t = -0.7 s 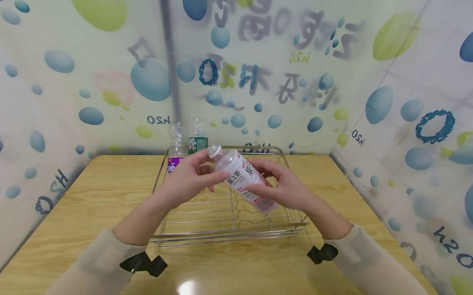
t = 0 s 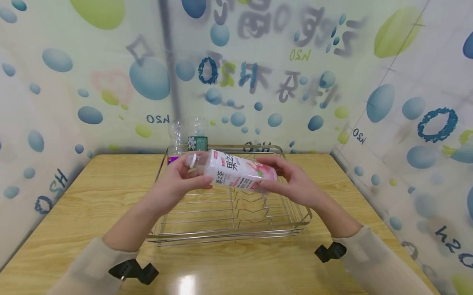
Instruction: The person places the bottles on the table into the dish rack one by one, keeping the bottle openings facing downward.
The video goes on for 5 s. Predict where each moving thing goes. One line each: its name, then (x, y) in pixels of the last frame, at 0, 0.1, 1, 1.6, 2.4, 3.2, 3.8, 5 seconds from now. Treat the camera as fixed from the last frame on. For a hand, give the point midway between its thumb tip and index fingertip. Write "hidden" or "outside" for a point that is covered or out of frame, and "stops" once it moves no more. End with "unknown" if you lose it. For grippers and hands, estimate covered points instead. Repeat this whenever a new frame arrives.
plastic tea bottle with pink and white label: (233, 170) (232, 169) (235, 176) (231, 171) (232, 174) (222, 161) (224, 161) (218, 126)
left hand: (207, 168) (206, 168) (213, 180) (215, 178) (217, 183) (210, 168) (212, 168) (152, 205)
right hand: (254, 173) (255, 173) (257, 167) (247, 147) (237, 143) (227, 156) (225, 155) (218, 118)

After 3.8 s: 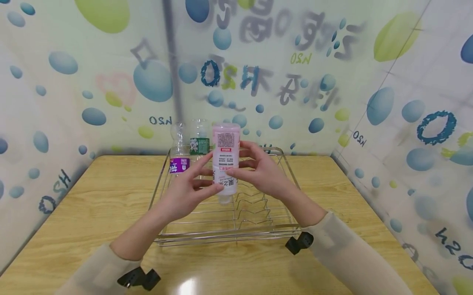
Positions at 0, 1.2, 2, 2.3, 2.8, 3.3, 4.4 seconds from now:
plastic tea bottle with pink and white label: (226, 162) (220, 128) (219, 125) (221, 132) (222, 147) (219, 153) (218, 154)
left hand: (215, 169) (155, 205) (154, 215) stops
right hand: (227, 156) (221, 120) (220, 118) (222, 126) (222, 140) (219, 145) (220, 147)

